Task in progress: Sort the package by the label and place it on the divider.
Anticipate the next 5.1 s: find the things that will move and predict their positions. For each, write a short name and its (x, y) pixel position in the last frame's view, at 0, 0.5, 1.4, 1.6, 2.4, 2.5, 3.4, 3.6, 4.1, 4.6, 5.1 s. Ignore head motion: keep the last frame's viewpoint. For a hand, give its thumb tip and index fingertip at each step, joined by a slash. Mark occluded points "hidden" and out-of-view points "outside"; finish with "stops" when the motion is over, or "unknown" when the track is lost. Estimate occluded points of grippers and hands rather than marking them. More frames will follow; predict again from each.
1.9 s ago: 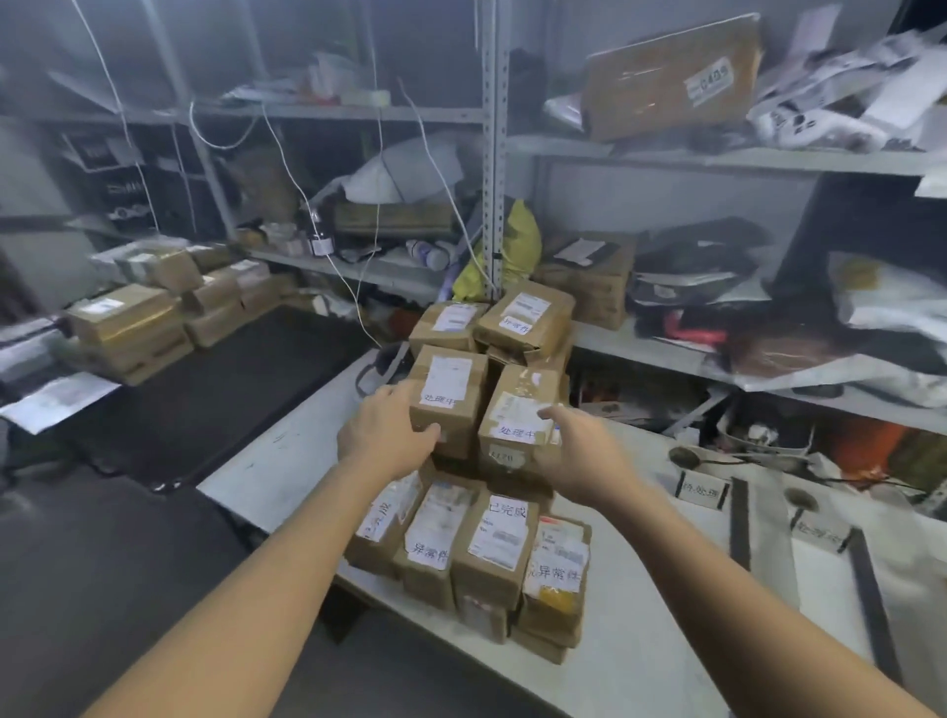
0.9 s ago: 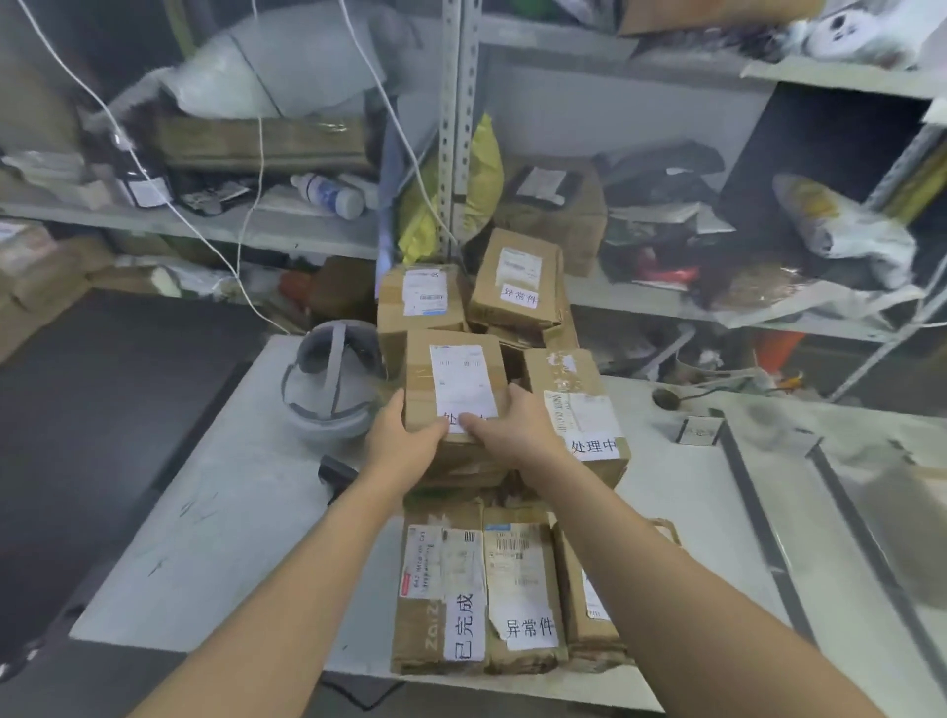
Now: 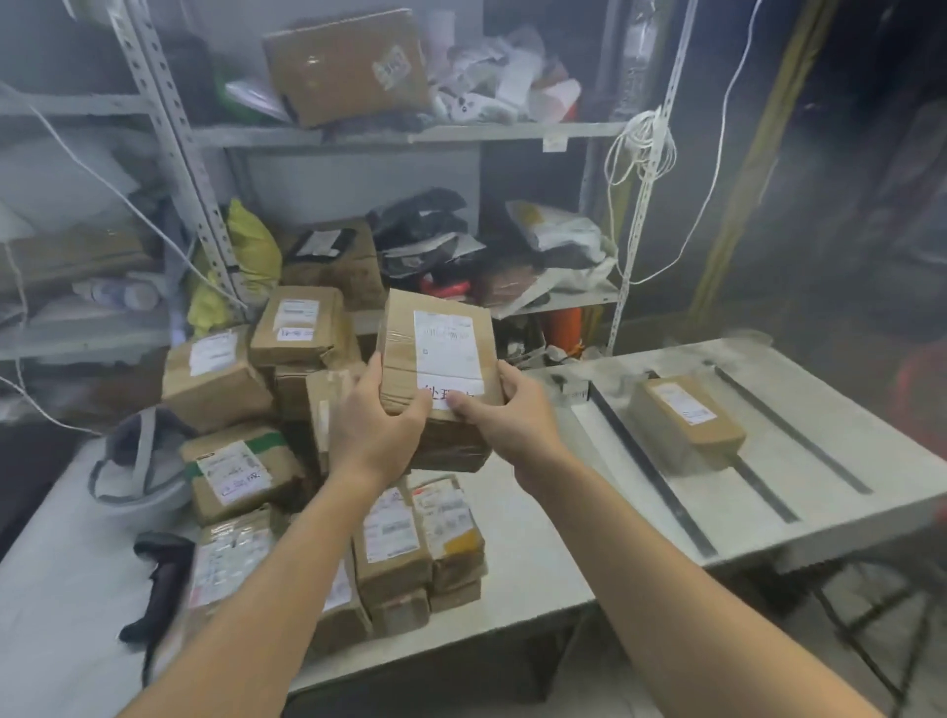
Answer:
cardboard box with white 处理中 label: (440, 366) (635, 375) (618, 406) (611, 409) (614, 418) stops
narrow taped box with torn 处理中 label: (327, 412) (327, 412) (327, 412) (327, 412) (327, 412) (327, 412) (346, 413) (358, 400) (500, 359) (616, 393) (616, 401)
left hand: (423, 383)/(399, 349) (643, 384)/(614, 358) (621, 411)/(609, 414) (613, 418)/(602, 419) (559, 366)/(526, 341) (534, 372)/(501, 349) (331, 424)/(318, 412) (340, 409)/(328, 395) (494, 366)/(484, 349) (632, 398)/(615, 382) (635, 402)/(620, 386)
right hand: (444, 395)/(465, 368) (668, 387)/(669, 359) (642, 403)/(640, 398) (636, 413)/(639, 409) (593, 371)/(579, 348) (575, 371)/(559, 343) (366, 416)/(363, 408) (380, 402)/(375, 390) (535, 366)/(522, 352) (658, 394)/(647, 390) (661, 388)/(652, 382)

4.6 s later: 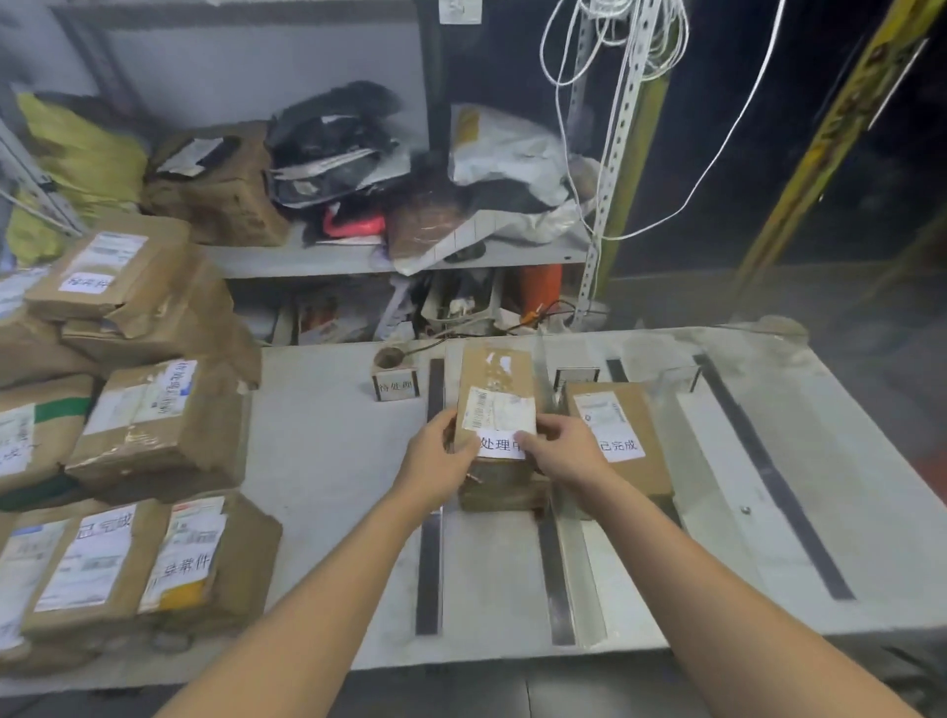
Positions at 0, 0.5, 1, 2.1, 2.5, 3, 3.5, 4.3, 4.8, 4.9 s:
flat cardboard box with 异常件 label: (108, 268) (108, 268) (108, 268) (129, 256) (144, 215) (486, 276) (801, 409) (737, 437) (735, 467) (735, 467)
left hand: (477, 438)/(471, 406) (494, 439)/(488, 408) (228, 345)/(201, 301) (49, 282)/(35, 263) (62, 244)/(39, 210) (443, 335)/(422, 294) (848, 472)/(804, 443) (772, 464)/(757, 457) (762, 430)/(709, 401) (704, 421)/(656, 389)
right hand: (518, 438)/(516, 424) (539, 424)/(540, 407) (320, 345)/(324, 318) (99, 293)/(140, 276) (101, 263)/(138, 247) (500, 342)/(544, 315) (906, 465)/(889, 442) (810, 458)/(808, 464) (787, 418)/(772, 390) (746, 404)/(726, 369)

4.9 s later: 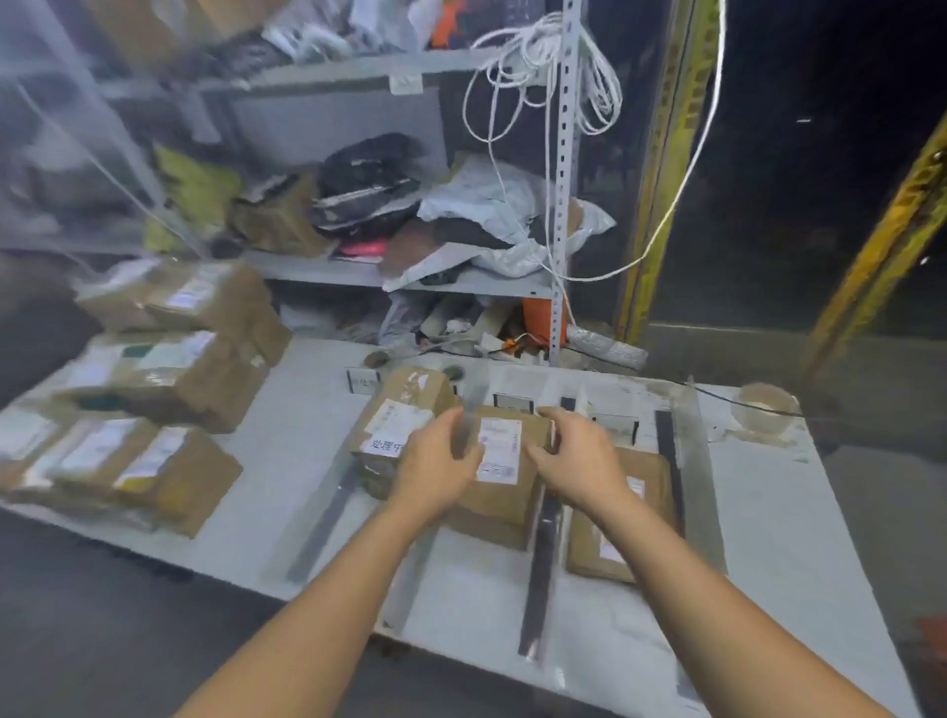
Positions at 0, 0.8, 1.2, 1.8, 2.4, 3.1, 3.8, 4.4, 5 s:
worn box with blue-marked 异常件 label: (126, 290) (126, 290) (126, 290) (132, 279) (73, 249) (151, 313) (558, 435) (629, 471) (631, 492)
left hand: (482, 442)/(463, 408) (12, 351)/(7, 326) (22, 303)/(16, 297) (100, 283)/(111, 286) (27, 265)/(35, 251) (56, 339)/(80, 313) (479, 448)/(485, 409) (606, 494)/(593, 469) (620, 524)/(615, 492)
right hand: (527, 436)/(539, 405) (100, 345)/(121, 323) (92, 295)/(117, 277) (101, 280)/(130, 281) (33, 266)/(52, 250) (68, 360)/(110, 334) (530, 484)/(554, 444) (660, 511)/(654, 485) (667, 527)/(674, 500)

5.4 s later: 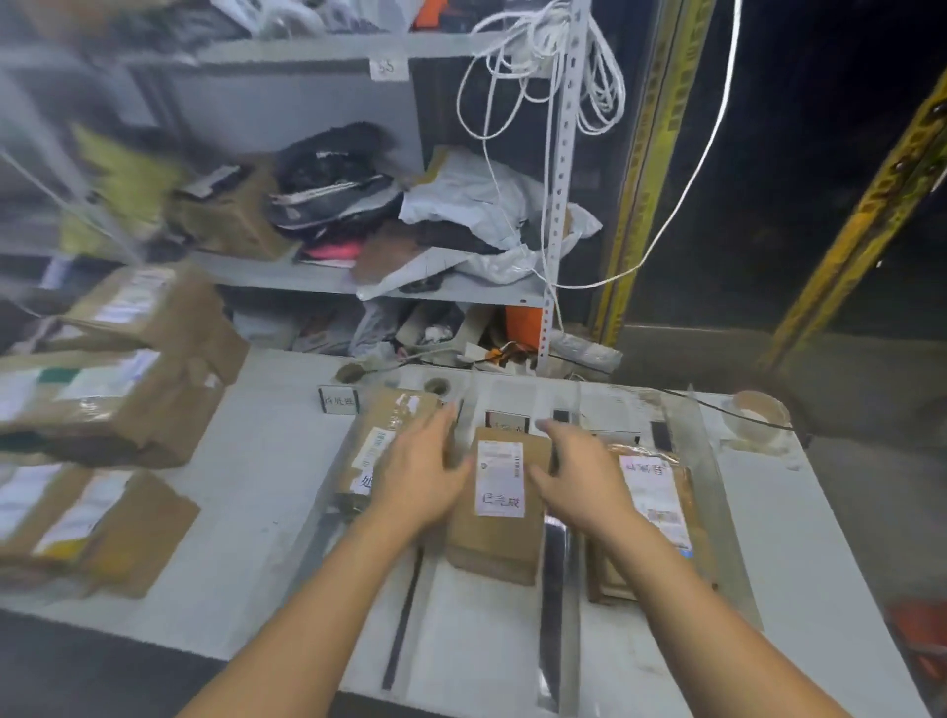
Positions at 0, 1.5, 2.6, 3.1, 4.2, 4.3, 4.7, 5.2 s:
cardboard box with red-marked 待处理 label: hidden (135, 295) (167, 336) (265, 445) (260, 456) stops
wide taped box with 待处理 label: (126, 397) (126, 397) (126, 397) (126, 397) (120, 397) (125, 397) (128, 360) (190, 358)
left hand: (474, 448)/(454, 394) (75, 303)/(79, 295) (95, 348)/(92, 327) (208, 466)/(207, 444) (46, 390)/(51, 380) (54, 399)/(62, 395) (52, 369)/(67, 349) (100, 374)/(116, 347)
right hand: (530, 460)/(535, 421) (117, 310)/(148, 308) (131, 365)/(167, 354) (242, 479)/(270, 468) (68, 394)/(105, 373) (67, 395)/(102, 379) (61, 372)/(89, 350) (133, 386)/(155, 358)

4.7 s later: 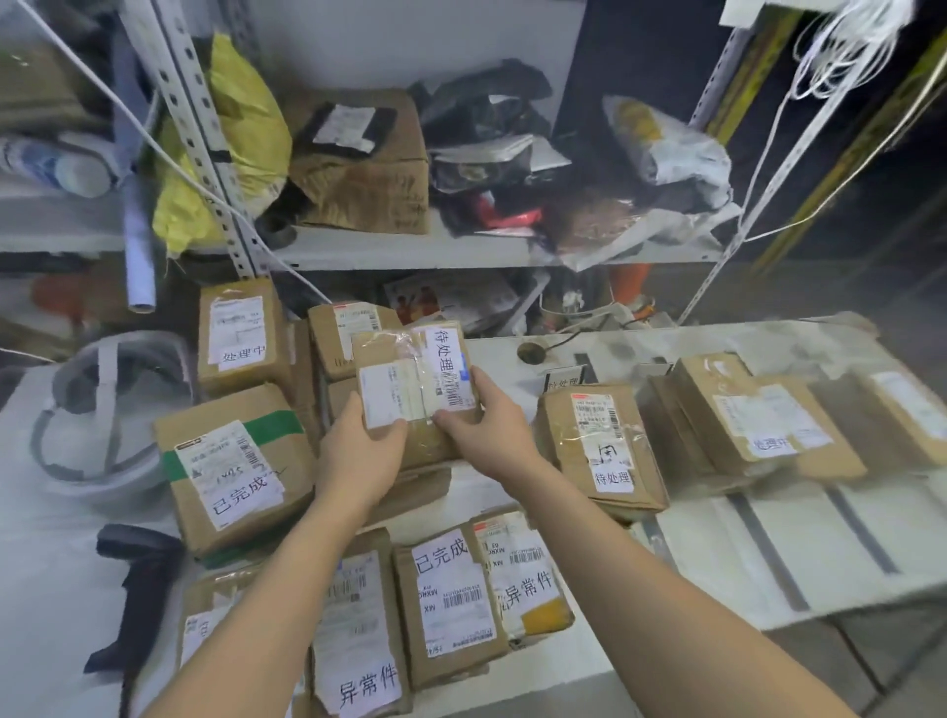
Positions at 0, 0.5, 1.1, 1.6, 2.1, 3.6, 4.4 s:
wide taped box with 待处理 label: (416, 385) (575, 363) (621, 425) (615, 434) stops
green-taped box with 已完成 label: (237, 466) (237, 466) (237, 466) (237, 466) (239, 468) (842, 365) (839, 402)
left hand: (400, 415)/(384, 385) (590, 400)/(570, 364) (652, 446)/(617, 406) (354, 428)/(328, 383) (190, 481)/(179, 465) (903, 385)/(862, 328) (876, 419)/(839, 386)
right hand: (440, 415)/(449, 379) (639, 404)/(637, 367) (694, 444)/(682, 419) (490, 414)/(475, 366) (263, 475)/(282, 433) outside/(946, 367) (914, 414)/(890, 407)

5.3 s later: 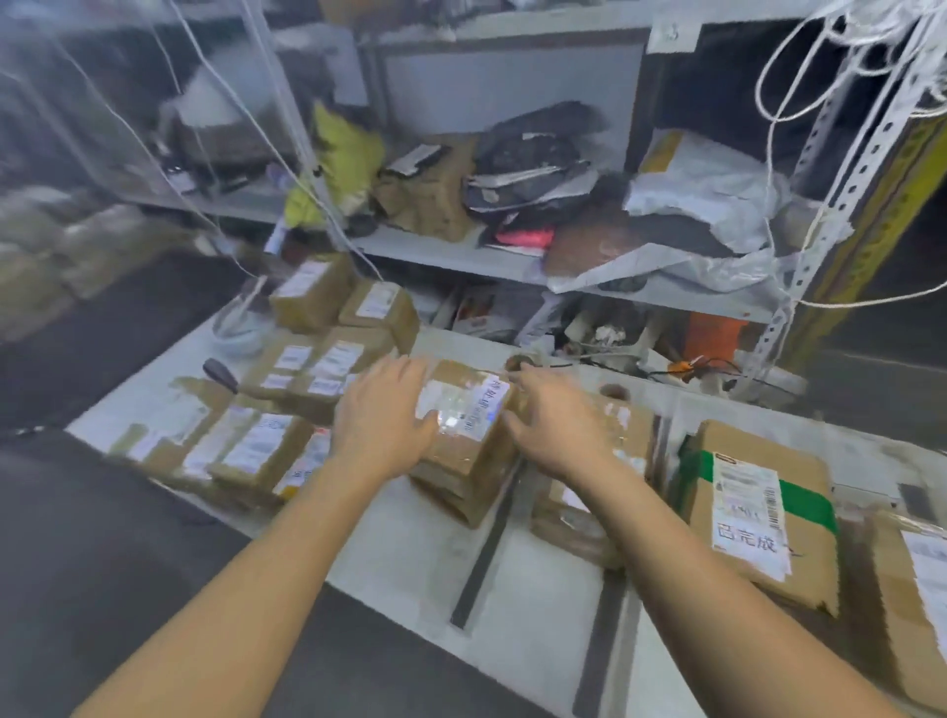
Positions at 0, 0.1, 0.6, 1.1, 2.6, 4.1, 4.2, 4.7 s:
small yellow-taped box with 处理中 label: (311, 289) (311, 289) (311, 289) (311, 289) (370, 272) (628, 410) stops
left hand: (437, 402)/(424, 349) (373, 399)/(358, 349) (180, 349)/(180, 315) (200, 309)/(202, 291) (307, 301)/(323, 273) (497, 397)/(496, 344) (446, 396)/(446, 339) (252, 362)/(248, 318)
right hand: (504, 408)/(508, 370) (448, 398)/(454, 361) (265, 350)/(283, 327) (269, 299)/(290, 285) (308, 306)/(332, 296) (531, 409)/(557, 372) (492, 405)/(508, 365) (324, 366)/(337, 336)

